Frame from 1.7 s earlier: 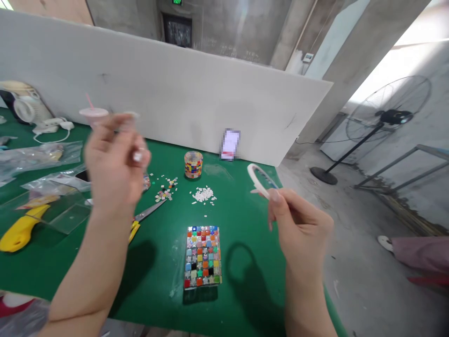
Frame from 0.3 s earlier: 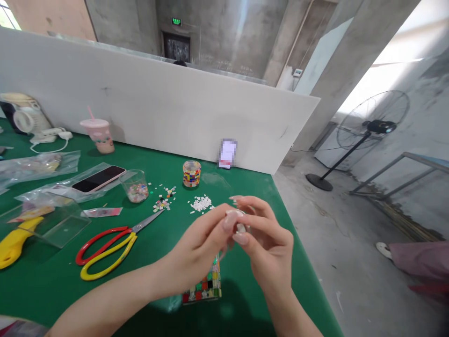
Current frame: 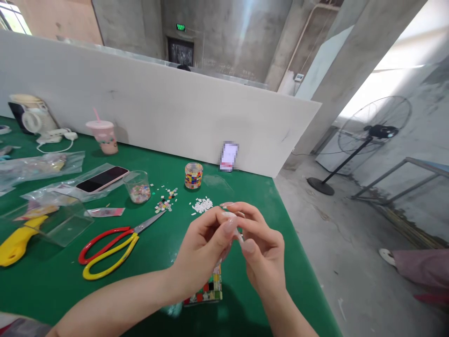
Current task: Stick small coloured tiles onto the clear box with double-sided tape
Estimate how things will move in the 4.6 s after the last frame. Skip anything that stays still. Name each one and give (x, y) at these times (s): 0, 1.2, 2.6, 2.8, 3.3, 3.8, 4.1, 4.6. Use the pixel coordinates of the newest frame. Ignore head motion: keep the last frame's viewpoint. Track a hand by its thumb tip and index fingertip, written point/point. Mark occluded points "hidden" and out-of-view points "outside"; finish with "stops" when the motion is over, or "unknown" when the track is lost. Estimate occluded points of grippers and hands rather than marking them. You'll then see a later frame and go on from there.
small mosaic tile: (237, 230) (245, 232) (239, 232) (240, 232) (241, 234) (243, 236) (243, 237) (239, 233)
left hand: (236, 217)/(231, 237) (233, 241)/(236, 253) (220, 244)/(229, 257) (221, 245)/(224, 266) (226, 244)/(235, 255) (222, 244)/(227, 260) (225, 245)/(231, 260) (227, 241)/(229, 260)
right hand: (238, 241)/(232, 221) (244, 232)/(244, 230) (240, 231)/(238, 241) (236, 231)/(235, 241) (243, 231)/(235, 236) (245, 228)/(234, 236) (250, 230)/(237, 235) (244, 226)/(232, 230)

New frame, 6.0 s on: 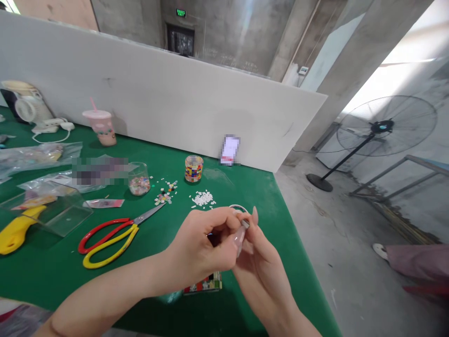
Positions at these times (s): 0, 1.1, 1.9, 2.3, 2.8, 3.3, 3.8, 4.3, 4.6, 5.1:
small mosaic tile: (245, 225) (251, 242) (248, 243) (252, 243) (252, 246) (253, 246) stops
left hand: (237, 230)/(231, 250) (243, 252)/(234, 268) (241, 245)/(237, 268) (243, 246)/(239, 269) (243, 248)/(237, 272) (244, 249)/(240, 272) (249, 253)/(247, 276) (255, 253)/(249, 276) (253, 245)/(246, 273) (251, 252)/(250, 274)
right hand: (251, 217)/(239, 219) (254, 225)/(253, 251) (253, 229)/(249, 249) (253, 227)/(250, 249) (254, 231)/(251, 253) (255, 230)/(253, 254) (260, 232)/(257, 259) (261, 232)/(258, 258) (261, 230)/(258, 259) (259, 229)/(258, 259)

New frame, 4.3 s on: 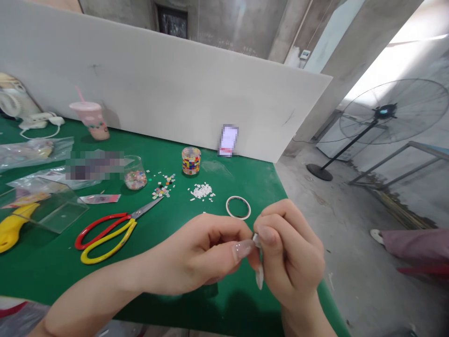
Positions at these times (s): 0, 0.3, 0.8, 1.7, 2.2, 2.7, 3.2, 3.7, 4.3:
small mosaic tile: (256, 241) (255, 237) (255, 239) (250, 232) (246, 228) (246, 225) (249, 232) (248, 230) (245, 226)
left hand: (254, 247)/(248, 272) (252, 239)/(245, 268) (249, 246)/(249, 269) (243, 239)/(242, 261) (244, 235)/(239, 263) (240, 235)/(240, 256) (247, 238)/(243, 263) (247, 238)/(240, 261) (240, 233)/(238, 252)
right hand: (261, 225)/(257, 252) (261, 222)/(258, 254) (259, 221)/(258, 253) (257, 215)/(253, 243) (254, 211)/(247, 236) (255, 207)/(247, 233) (257, 216)/(249, 240) (253, 217)/(249, 243) (251, 210)/(251, 241)

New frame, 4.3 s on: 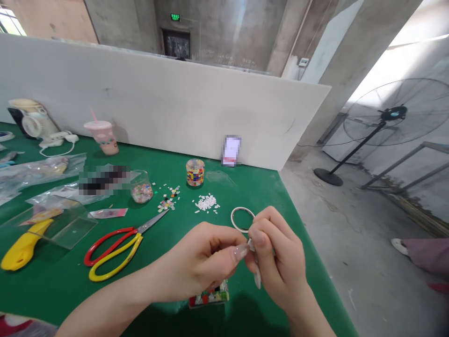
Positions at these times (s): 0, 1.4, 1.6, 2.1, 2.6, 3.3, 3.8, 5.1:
left hand: (245, 253)/(244, 274) (237, 252)/(240, 275) (235, 254)/(241, 277) (235, 255)/(239, 280) (237, 255)/(240, 279) (235, 257)/(240, 280) (237, 254)/(241, 280) (249, 261)/(226, 280)

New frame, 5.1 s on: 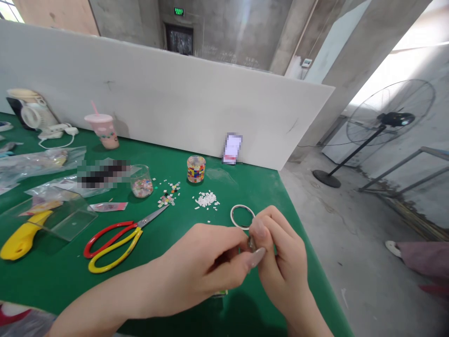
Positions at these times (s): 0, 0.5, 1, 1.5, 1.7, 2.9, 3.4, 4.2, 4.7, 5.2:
small mosaic tile: (252, 244) (252, 247) (251, 251) hidden hidden hidden hidden (257, 261) (231, 223) (201, 184)
left hand: (251, 255)/(228, 272) (273, 268)/(241, 254) (261, 261)/(236, 255) (244, 248)/(241, 253) (236, 247)/(235, 255) (230, 270)/(230, 286) (229, 264)/(225, 286) (247, 265)/(252, 262) (235, 226)/(236, 226) (205, 188)/(196, 196)
right hand: (256, 224)/(258, 254) (258, 230)/(262, 265) (278, 244)/(265, 245) (270, 264)/(249, 266) (273, 265)/(251, 274) (263, 272)/(257, 295) (269, 268)/(254, 292) (278, 270)/(263, 282) (253, 228)/(243, 230) (213, 208)/(214, 205)

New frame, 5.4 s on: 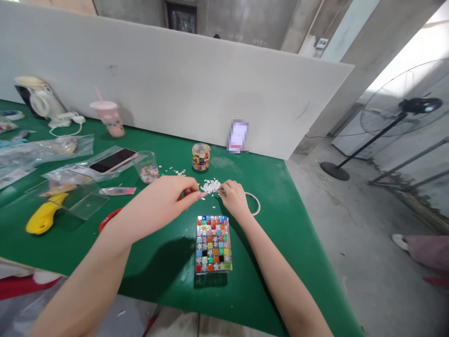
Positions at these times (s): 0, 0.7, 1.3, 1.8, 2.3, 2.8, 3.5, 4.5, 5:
left hand: (205, 194)/(191, 206) (200, 228)/(193, 237) (205, 222)/(191, 233) (209, 229)/(190, 226) (207, 232)/(190, 225) (208, 226)/(191, 223) (192, 202)/(194, 201) (241, 218)/(220, 225) (223, 204)/(202, 217)
right hand: (217, 194)/(218, 190) (217, 193)/(211, 198) (214, 193)/(208, 202) (214, 196)/(200, 211) (213, 196)/(203, 214) (213, 195)/(205, 209) (221, 190)/(213, 204) unknown

